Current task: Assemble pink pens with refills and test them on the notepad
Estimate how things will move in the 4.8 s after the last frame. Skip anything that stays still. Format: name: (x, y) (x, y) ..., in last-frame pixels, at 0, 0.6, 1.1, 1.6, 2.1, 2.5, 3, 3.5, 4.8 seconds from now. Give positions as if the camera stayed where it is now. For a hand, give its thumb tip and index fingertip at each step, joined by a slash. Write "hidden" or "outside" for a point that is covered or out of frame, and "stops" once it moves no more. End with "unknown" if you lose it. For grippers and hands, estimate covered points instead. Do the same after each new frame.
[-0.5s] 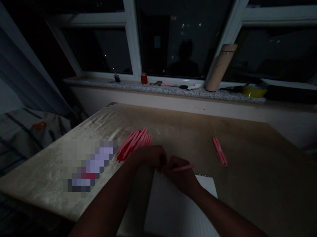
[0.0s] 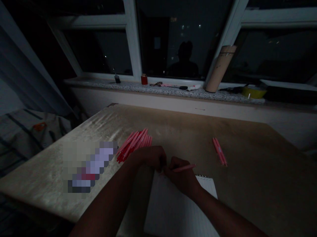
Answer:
pink pen: (182, 169) (180, 169) (184, 167) (179, 170) (188, 164) (200, 157) (196, 149) (199, 149) (227, 146)
left hand: (159, 171)/(164, 171) (158, 170)/(164, 170) (158, 172)/(164, 170) (158, 170)/(163, 170) (159, 172)/(164, 170) (175, 168)/(178, 160) (182, 155)/(180, 158) (183, 147)/(180, 152) (183, 142)/(181, 151)
right hand: (165, 167)/(172, 173) (164, 168)/(171, 172) (166, 169)/(173, 172) (162, 170)/(168, 174) (168, 165)/(176, 169) (186, 151)/(191, 161) (216, 140)/(204, 145) (213, 147)/(208, 148) (227, 147)/(226, 150)

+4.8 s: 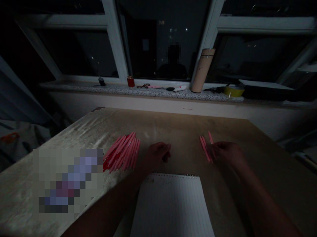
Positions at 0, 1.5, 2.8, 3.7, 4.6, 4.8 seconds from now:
pink pen: (205, 149) (205, 149) (203, 145) (201, 150) (178, 157) (179, 156)
left hand: (170, 145)/(169, 153) (173, 156)/(172, 158) (173, 157)/(172, 160) (173, 158)/(173, 161) (176, 149)/(176, 156) (177, 149)/(177, 156)
right hand: (213, 145)/(212, 148) (211, 146)/(212, 151) (201, 148)/(207, 155) (199, 149)/(205, 157) (178, 158)/(179, 161) (180, 157)/(180, 160)

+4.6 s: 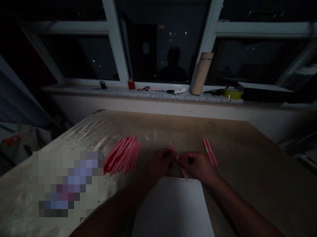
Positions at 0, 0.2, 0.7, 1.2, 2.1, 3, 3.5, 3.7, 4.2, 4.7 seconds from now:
pink pen: (178, 159) (179, 159) (218, 152) (215, 153) stops
pink pen barrel: hidden hidden hidden hidden hidden hidden (145, 146) (153, 146) (166, 147) (175, 145)
left hand: (176, 152)/(176, 159) (177, 152)/(177, 158) (176, 151)/(176, 159) (175, 152)/(177, 160) (176, 156)/(177, 164) (138, 149)/(137, 151) (143, 150)/(141, 151) (155, 145)/(151, 152) (168, 148)/(170, 150) (164, 145)/(165, 144)
right hand: (179, 161)/(180, 164) (180, 160)/(181, 163) (216, 149)/(218, 153) (213, 150)/(215, 154) (215, 144)/(216, 150) (178, 155)/(179, 163) (179, 155)/(181, 164) (177, 155)/(178, 162) (183, 147)/(181, 150) (192, 143)/(192, 145)

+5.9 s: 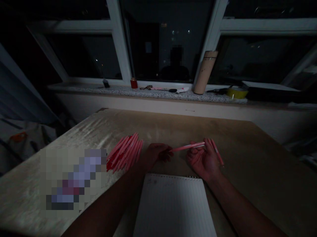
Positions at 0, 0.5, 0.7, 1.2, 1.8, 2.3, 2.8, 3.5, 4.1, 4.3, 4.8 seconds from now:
pink pen barrel: (186, 147) (186, 147) (186, 147) (186, 147) (185, 145) (177, 147) (174, 148) stops
left hand: (169, 146)/(171, 150) (169, 147)/(172, 150) (169, 147)/(172, 150) (170, 147)/(172, 151) (172, 151)/(171, 149) (168, 145)/(168, 149) (166, 144)/(163, 153) (164, 141)/(164, 152) (165, 142)/(164, 153) (166, 143)/(163, 152) (164, 141)/(162, 154)
right hand: (203, 140)/(195, 143) (204, 140)/(195, 143) (204, 140)/(195, 143) (205, 140)/(195, 143) (206, 138)/(196, 143) (192, 145)/(191, 147) (189, 147)/(189, 149) stops

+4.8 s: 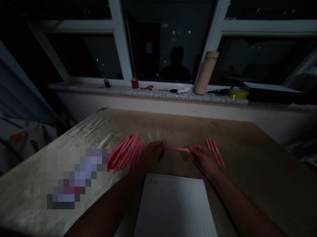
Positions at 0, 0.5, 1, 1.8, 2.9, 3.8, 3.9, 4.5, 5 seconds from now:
pink pen barrel: (175, 149) (175, 149) (175, 149) (174, 149) (171, 149) (165, 143) (166, 143) (170, 150) (169, 150)
left hand: (165, 142)/(163, 155) (165, 141)/(163, 157) (166, 142)/(163, 155) (165, 142)/(163, 154) (171, 147)/(168, 151) (163, 139)/(161, 145) (162, 139)/(161, 146) (168, 150)/(169, 149) (167, 151)/(168, 151)
right hand: (191, 147)/(190, 149) (191, 147)/(190, 149) (191, 147)/(190, 149) (191, 147)/(190, 149) (180, 156)/(178, 158) (184, 154)/(181, 156) stops

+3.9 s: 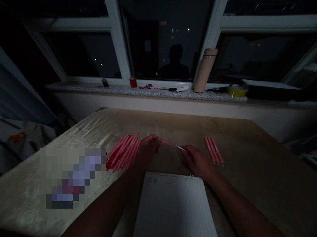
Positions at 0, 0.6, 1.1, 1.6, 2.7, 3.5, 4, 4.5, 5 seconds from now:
pink pen barrel: (164, 142) (169, 148) stops
white pen refill: (182, 149) (183, 147) (180, 148) (180, 149) (181, 149) (178, 153) (175, 156) (176, 153) (175, 158)
left hand: (161, 138)/(160, 145) (167, 149)/(168, 148) (166, 149)/(167, 150) (170, 150)/(168, 148) (165, 153)/(165, 151) (166, 153)/(168, 150) (170, 155)/(170, 154) (164, 154)/(163, 154) (164, 156)/(165, 157)
right hand: (183, 152)/(180, 154) (185, 151)/(181, 152) (183, 151)/(181, 153) (182, 153)/(179, 153) (184, 153)/(183, 155) (181, 156)/(179, 157) (181, 157)/(176, 155) (189, 152)/(185, 149) (184, 153)/(181, 150)

